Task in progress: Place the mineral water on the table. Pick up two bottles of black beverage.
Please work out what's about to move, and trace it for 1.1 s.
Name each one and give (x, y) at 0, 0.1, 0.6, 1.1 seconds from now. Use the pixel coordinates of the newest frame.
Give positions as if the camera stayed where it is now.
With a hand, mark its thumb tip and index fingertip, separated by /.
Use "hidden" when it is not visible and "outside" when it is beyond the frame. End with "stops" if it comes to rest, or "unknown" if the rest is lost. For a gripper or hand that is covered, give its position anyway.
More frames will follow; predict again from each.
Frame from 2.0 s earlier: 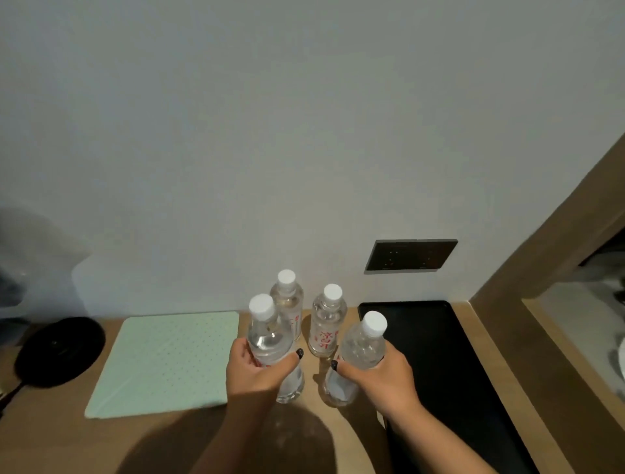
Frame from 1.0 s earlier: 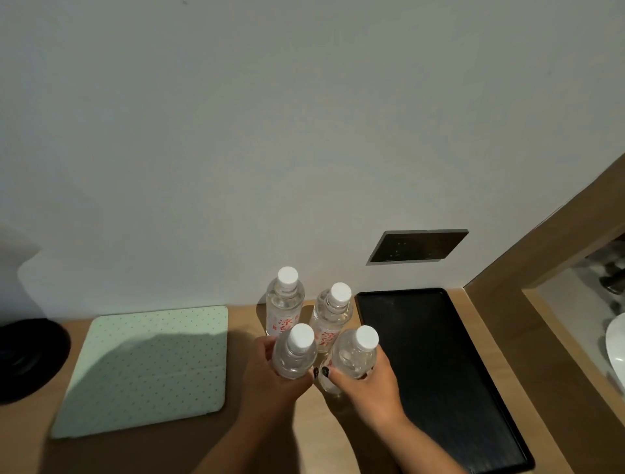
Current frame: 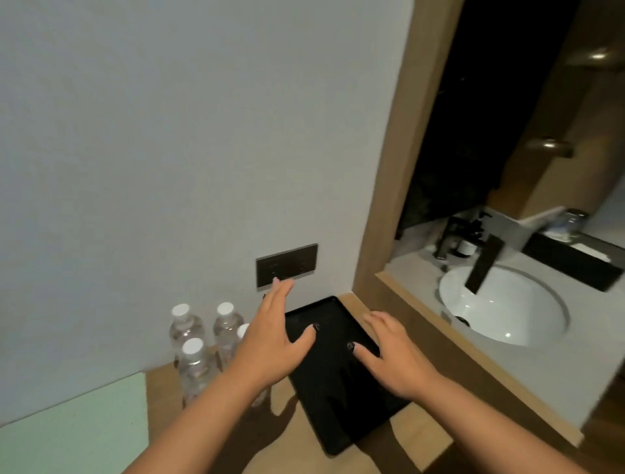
left hand: (317, 323)/(296, 273) (358, 329)/(344, 282) outside/(607, 329) outside
right hand: (351, 339)/(362, 305) (389, 334)/(399, 303) outside outside

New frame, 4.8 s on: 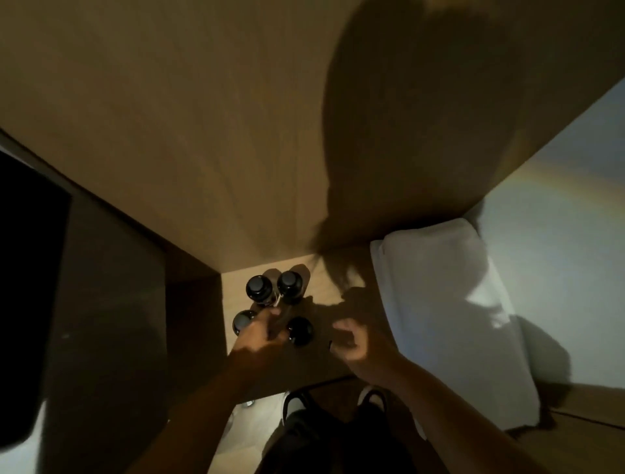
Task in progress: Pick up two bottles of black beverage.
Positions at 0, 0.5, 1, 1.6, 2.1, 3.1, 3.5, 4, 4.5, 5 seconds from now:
black beverage bottle: (299, 331) (305, 328) (308, 308) (321, 298) (317, 307) (469, 223) outside hidden hidden hidden
black beverage bottle: (244, 323) (244, 323) (244, 323) (244, 323) (250, 318) (232, 252) (590, 384) hidden hidden hidden
left hand: (284, 331)/(288, 315) (306, 335)/(305, 315) (298, 294)/(290, 287) (255, 326)/(221, 307) (263, 324)/(239, 312) (151, 155)/(265, 164) unknown
right hand: (330, 343)/(333, 325) (330, 343)/(334, 328) (311, 342)/(315, 290) (313, 327)/(324, 307) (306, 338)/(315, 312) (497, 171)/(414, 184) unknown

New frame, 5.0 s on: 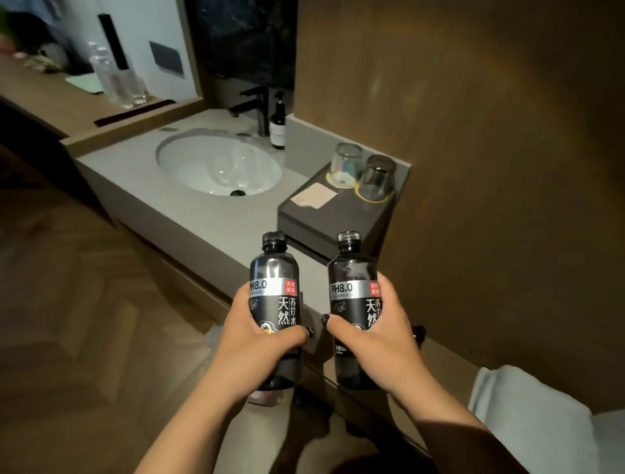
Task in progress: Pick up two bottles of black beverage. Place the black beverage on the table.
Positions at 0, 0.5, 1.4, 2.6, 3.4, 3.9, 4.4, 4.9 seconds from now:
black beverage bottle: (355, 311) (210, 257) (105, 134) (33, 62) (71, 57) (82, 69) (89, 78) (88, 78)
black beverage bottle: (275, 311) (103, 252) (38, 129) outside (44, 50) (67, 63) (81, 77) (83, 81)
left hand: (310, 337)/(287, 291) (156, 276)/(132, 241) (73, 152)/(59, 133) outside/(3, 54) (49, 46)/(56, 53) (70, 71)/(74, 63) (83, 82)/(82, 79) (75, 73)/(84, 61)
right hand: (328, 320)/(354, 263) (188, 271)/(207, 231) (89, 142)/(101, 122) (20, 64)/(32, 57) (63, 54)/(73, 57) (71, 68)/(89, 68) (81, 78)/(92, 77) (78, 77)/(101, 74)

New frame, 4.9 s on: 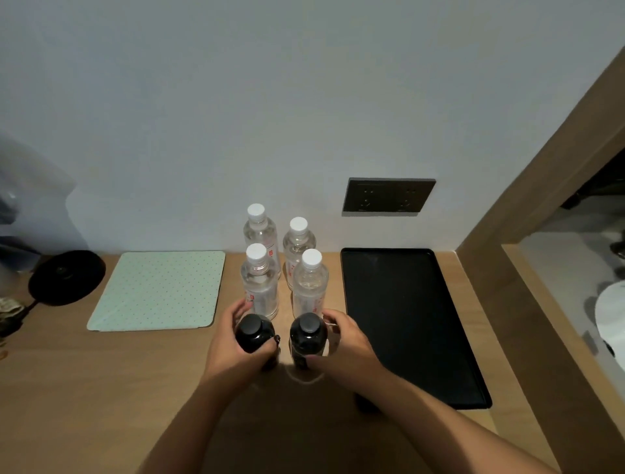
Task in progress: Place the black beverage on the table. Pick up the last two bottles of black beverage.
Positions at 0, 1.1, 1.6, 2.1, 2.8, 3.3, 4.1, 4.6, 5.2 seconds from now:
left hand: (277, 348)/(252, 301) outside unknown
right hand: (304, 357)/(319, 309) outside unknown

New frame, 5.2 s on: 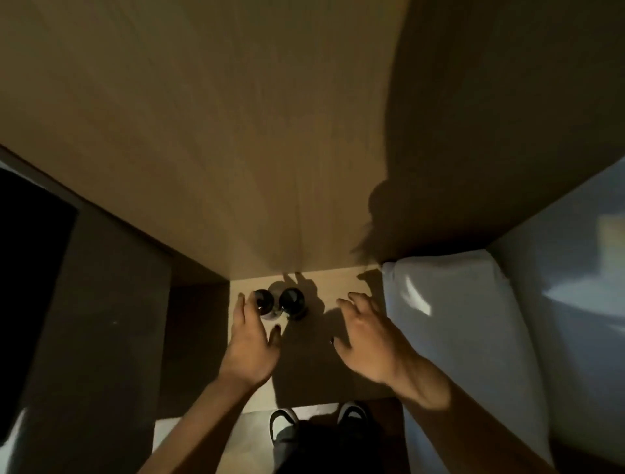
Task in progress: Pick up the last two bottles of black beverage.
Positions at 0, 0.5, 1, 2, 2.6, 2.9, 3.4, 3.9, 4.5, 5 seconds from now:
black beverage bottle: (264, 304) (265, 301) (228, 328) (238, 337) (234, 348) (224, 341) (207, 367) (251, 434) outside hidden
black beverage bottle: (292, 304) (292, 304) (292, 304) (289, 304) (299, 309) (285, 292) (263, 270) (301, 298) (319, 324) outside
left hand: (277, 325)/(253, 287) (266, 304)/(262, 284) (201, 324)/(194, 315) (192, 306)/(225, 304) (221, 321)/(235, 321) (200, 316)/(214, 315) (142, 332)/(172, 327) outside/(239, 355) unknown
right hand: (329, 333)/(335, 293) (320, 336)/(323, 304) (279, 336)/(278, 306) (272, 320)/(276, 302) (284, 307)/(291, 291) (259, 294)/(266, 271) (189, 256)/(191, 197) unknown

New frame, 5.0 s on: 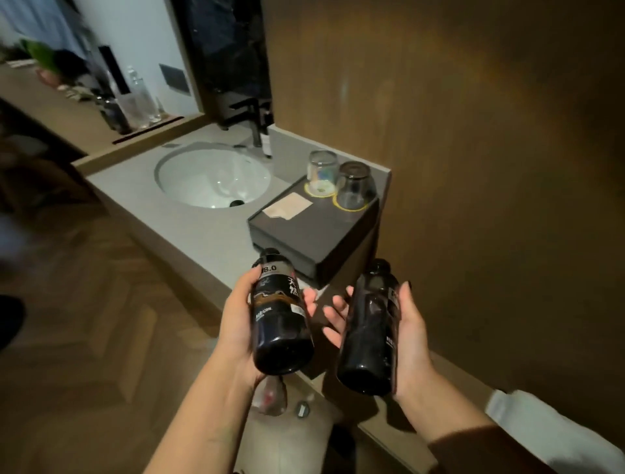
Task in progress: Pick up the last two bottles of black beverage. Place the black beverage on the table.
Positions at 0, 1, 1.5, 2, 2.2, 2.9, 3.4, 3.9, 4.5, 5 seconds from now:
black beverage bottle: (279, 313) (17, 256) (18, 187) outside outside (2, 101) (31, 79) (61, 84) (75, 98) (72, 96)
black beverage bottle: (371, 328) (108, 244) (84, 180) (51, 153) (36, 143) (50, 108) (70, 86) (72, 90) (82, 102) (81, 101)
left hand: (272, 263)/(304, 281) (29, 226)/(59, 241) (28, 167)/(54, 183) (5, 134)/(32, 154) outside/(11, 140) (14, 88)/(32, 107) (42, 71)/(53, 86) (72, 91)/(72, 85) (79, 108)/(84, 100) (84, 72)/(81, 57)
right hand: (406, 280)/(346, 292) (102, 210)/(104, 235) (83, 154)/(77, 175) (57, 129)/(58, 151) (45, 123)/(45, 141) (56, 90)/(57, 107) (73, 71)/(87, 88) (75, 91)/(86, 91) (80, 109)/(94, 103) (87, 97)/(102, 93)

